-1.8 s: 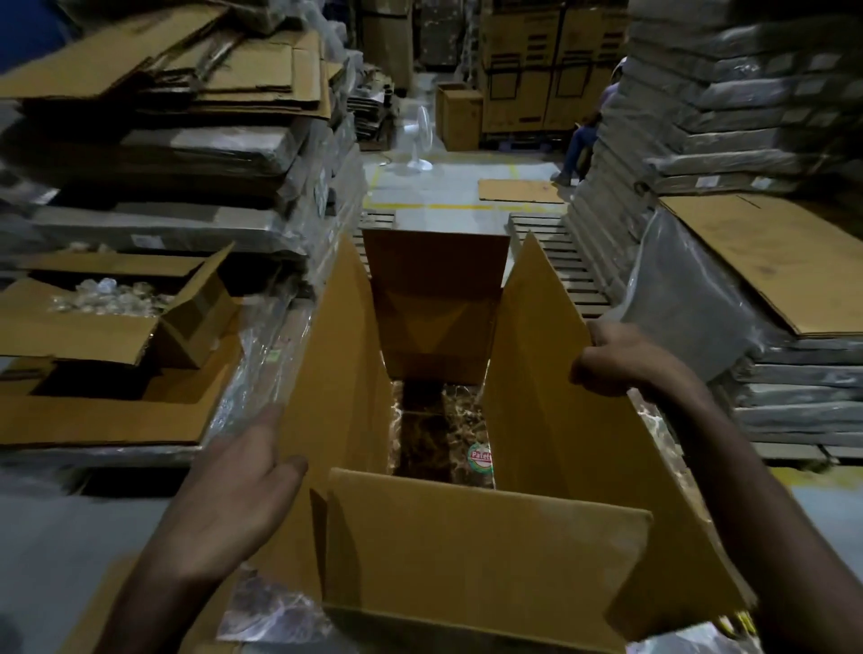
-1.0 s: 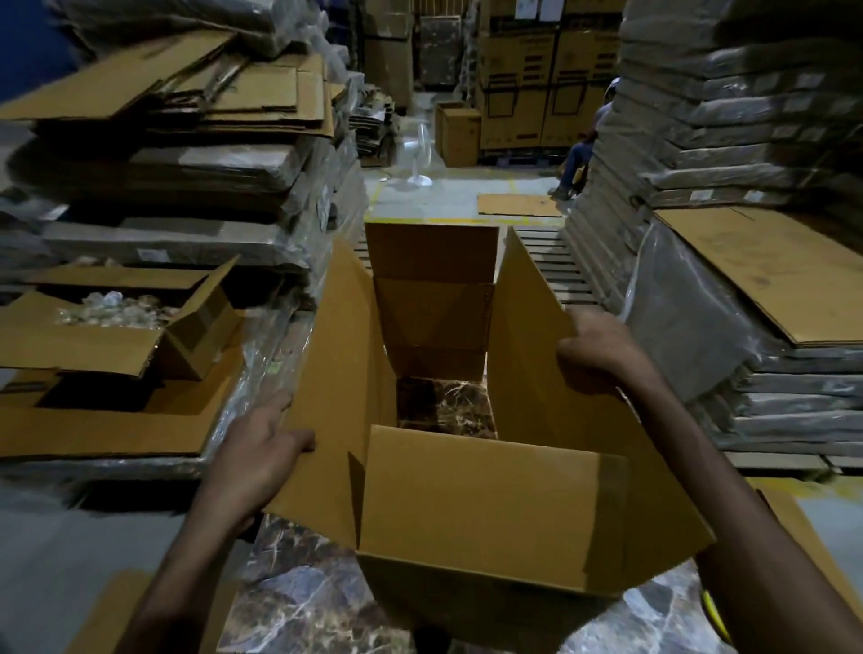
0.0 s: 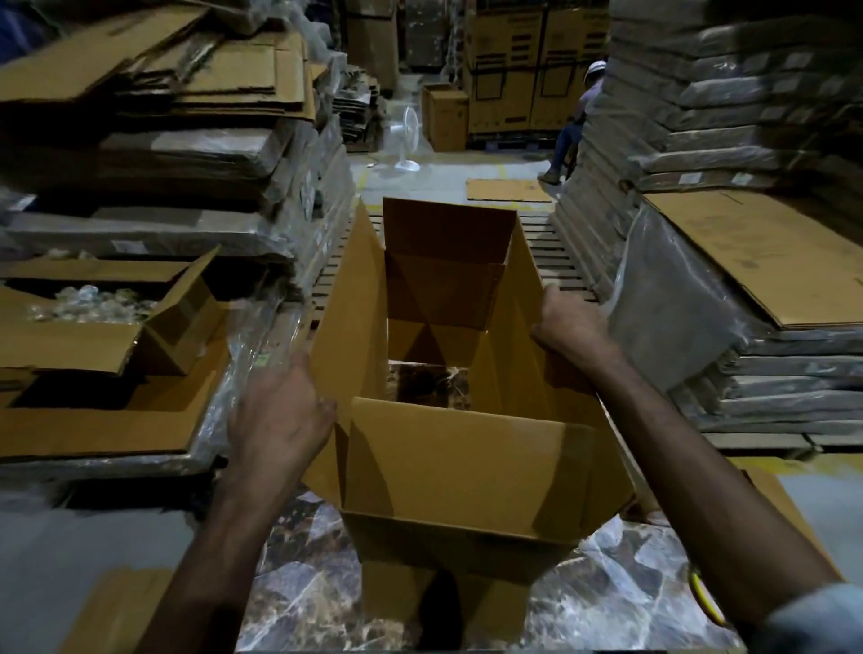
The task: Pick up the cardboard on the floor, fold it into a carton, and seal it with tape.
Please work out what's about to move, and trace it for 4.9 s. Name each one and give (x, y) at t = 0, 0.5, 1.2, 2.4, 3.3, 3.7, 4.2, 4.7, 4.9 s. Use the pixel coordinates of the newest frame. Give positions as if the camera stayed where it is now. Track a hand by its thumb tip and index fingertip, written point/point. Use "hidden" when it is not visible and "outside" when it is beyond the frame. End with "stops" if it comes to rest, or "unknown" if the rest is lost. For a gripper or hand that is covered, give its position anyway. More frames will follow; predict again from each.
brown cardboard carton: (452, 411) (463, 416) (431, 444) (424, 448) (409, 437) (419, 431) (427, 433) (427, 436) (426, 426)
left hand: (331, 389)/(303, 359) (353, 457)/(333, 422) (317, 470)/(294, 430) (342, 468)/(326, 451) (366, 475)/(347, 440) (391, 441)/(371, 414) (379, 422)/(354, 395) (324, 408)/(271, 395) (358, 383)/(335, 357)
right hand: (541, 313)/(549, 296) (566, 354)/(568, 337) (516, 388)/(523, 348) (575, 471)/(556, 456) (482, 472)/(492, 449) (457, 357)/(471, 320) (439, 346)/(428, 323) (429, 360)/(428, 337) (429, 360)/(428, 338)

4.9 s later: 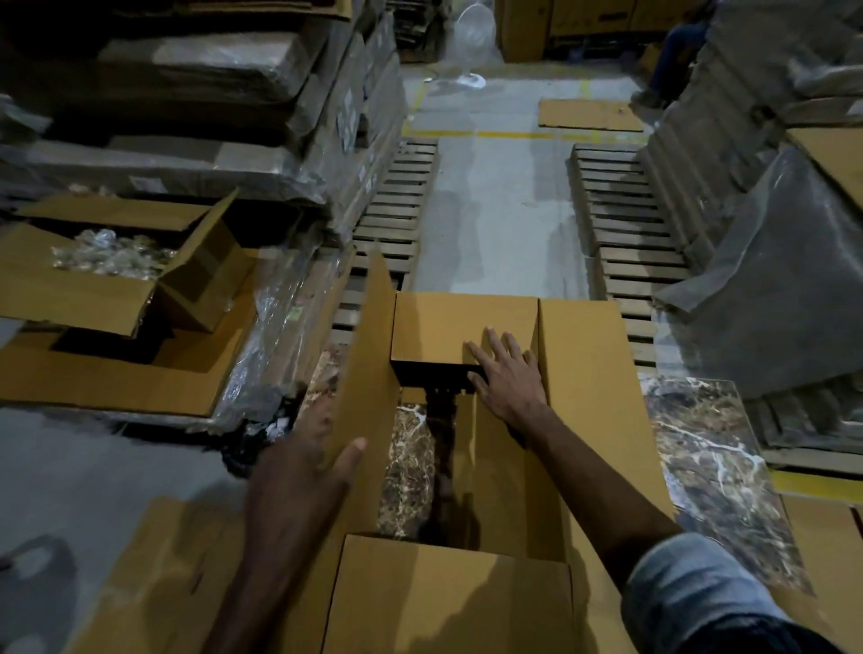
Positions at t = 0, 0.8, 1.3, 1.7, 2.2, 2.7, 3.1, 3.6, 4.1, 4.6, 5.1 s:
brown cardboard carton: (458, 479) (482, 490) (452, 507) (453, 496) (451, 499) (454, 506) (437, 505) (446, 489) stops
roll of brown tape: (794, 607) (794, 607) (794, 607) (794, 607) (794, 607) (794, 607) (794, 607) (801, 613) (767, 646) outside outside
yellow-handled scissors: outside outside outside outside outside outside outside outside outside outside (668, 608)
left hand: (364, 440)/(336, 394) (469, 494)/(428, 423) (442, 480)/(426, 429) (452, 488)/(430, 430) (455, 513)/(444, 451) (461, 503)/(446, 452) (581, 528)/(553, 470) (858, 652)/(814, 592) (805, 645)/(762, 646) outside (635, 639)/(612, 635)
right hand: (471, 373)/(473, 341) (588, 407)/(636, 394) (515, 452)/(527, 411) (467, 480)/(494, 437) (467, 487)/(498, 444) (527, 545)/(557, 502) outside outside outside outside outside

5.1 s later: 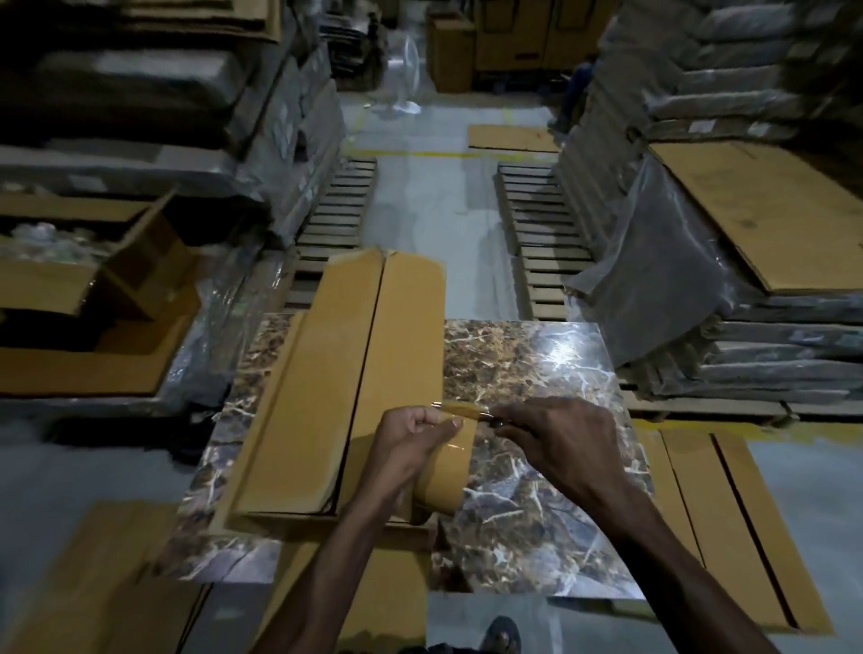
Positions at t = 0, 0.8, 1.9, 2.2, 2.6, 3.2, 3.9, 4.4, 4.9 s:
roll of brown tape: (445, 463) (420, 508) (340, 487) (341, 470) (361, 424) (367, 337) (369, 304) (372, 294) (376, 294)
yellow-handled scissors: (496, 419) (528, 500) (529, 507) stops
left hand: (460, 417)/(452, 427) (430, 454)/(420, 465) (349, 442)/(347, 438) (340, 427)/(339, 409) (348, 403)/(337, 383) (366, 323)/(369, 336) (365, 283)/(373, 297) (367, 272)/(375, 286) (372, 273)/(376, 284)
right hand: (500, 438)/(495, 416) (515, 477)/(521, 480) (336, 427)/(342, 423) (333, 410)/(336, 410) (353, 369)/(358, 369) (364, 303)/(368, 304) (375, 253)/(379, 254) (379, 243)/(382, 244) (381, 242)/(385, 247)

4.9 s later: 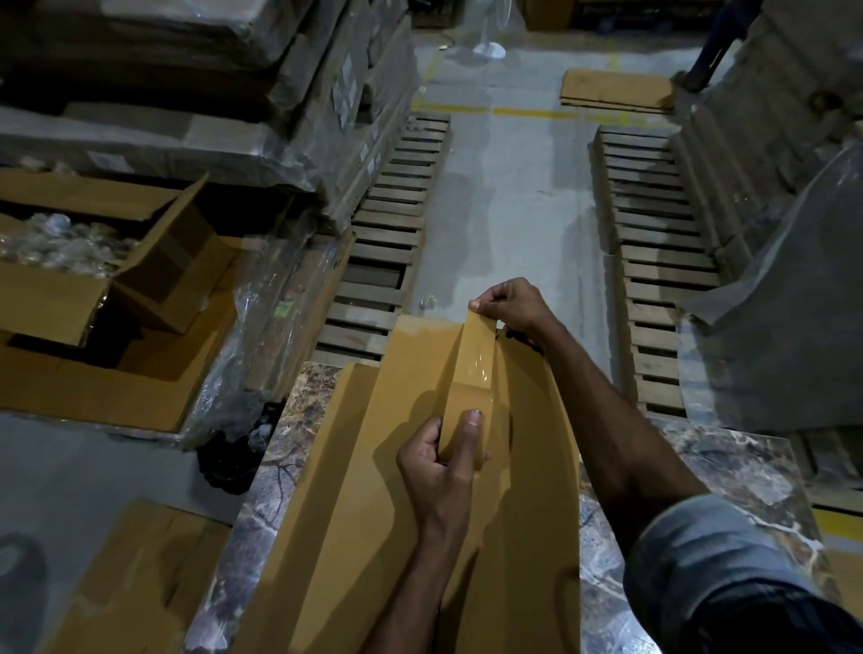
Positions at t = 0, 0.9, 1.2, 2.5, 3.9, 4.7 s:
roll of brown tape: (467, 422) (462, 444) (460, 451) (429, 604) outside outside

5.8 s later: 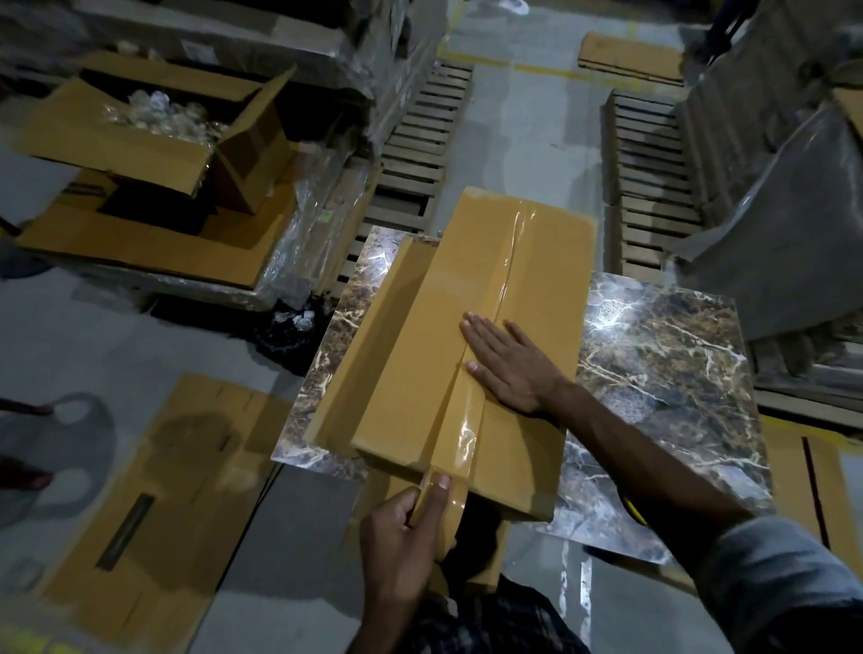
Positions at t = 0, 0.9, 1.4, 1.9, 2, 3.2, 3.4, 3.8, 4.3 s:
roll of brown tape: (441, 510) (462, 475) (469, 467) (464, 469) (464, 469) (458, 486) stops
yellow-handled scissors: (631, 510) (631, 510) (631, 510) (631, 510) (631, 510) (631, 468) (631, 472) (667, 511) (573, 516)
left hand: (447, 473)/(423, 527) (457, 434)/(452, 452) (469, 431)/(459, 439) (463, 438)/(472, 467) (462, 436)/(469, 477) (467, 455)/(459, 459) (460, 457)/(459, 468) (460, 456)/(457, 471) (468, 452)/(456, 463)
right hand: (472, 360)/(468, 321) (470, 393)/(463, 350) (477, 394)/(471, 353) (479, 453)/(468, 401) (479, 451)/(468, 399) (650, 471)/(657, 465) (625, 496)/(646, 492) (657, 521)/(672, 542) (567, 555)/(593, 527)

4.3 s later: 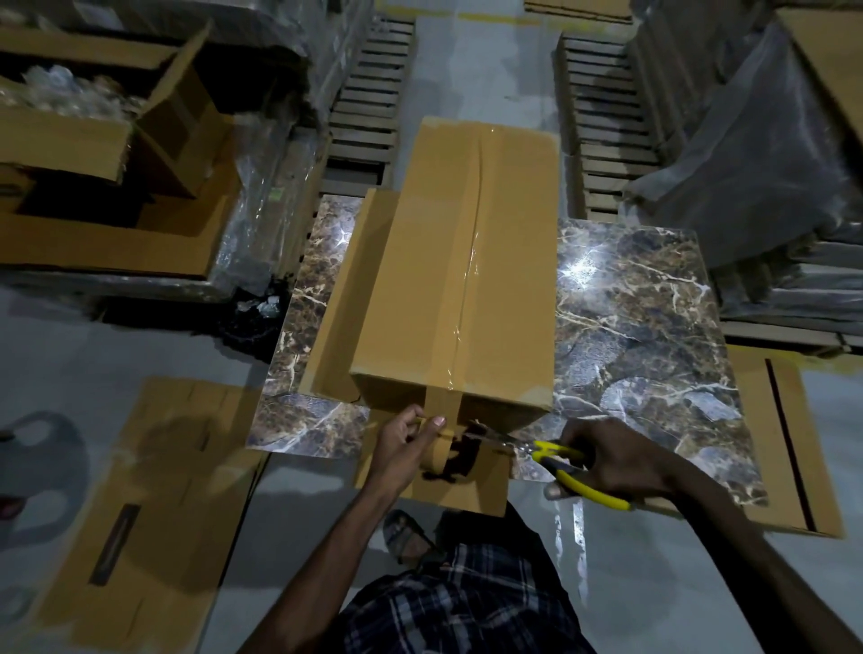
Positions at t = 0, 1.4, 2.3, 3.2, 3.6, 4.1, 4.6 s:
roll of brown tape: (434, 445) (423, 448) (406, 492) (414, 498) (415, 497) (425, 480) (423, 478)
yellow-handled scissors: (553, 458) (504, 428) (603, 443) (609, 448) stops
left hand: (442, 411)/(434, 424) (435, 429)/(435, 426) (420, 466)/(413, 466) (427, 471)/(415, 474) (430, 468)/(417, 474) (440, 457)/(427, 465) (441, 448)/(432, 454)
right hand: (548, 495)/(573, 465) (499, 456)/(530, 441) (618, 478)/(620, 459) (432, 390)/(456, 369) (454, 391)/(474, 366) (469, 393)/(486, 374) (445, 391)/(481, 363)

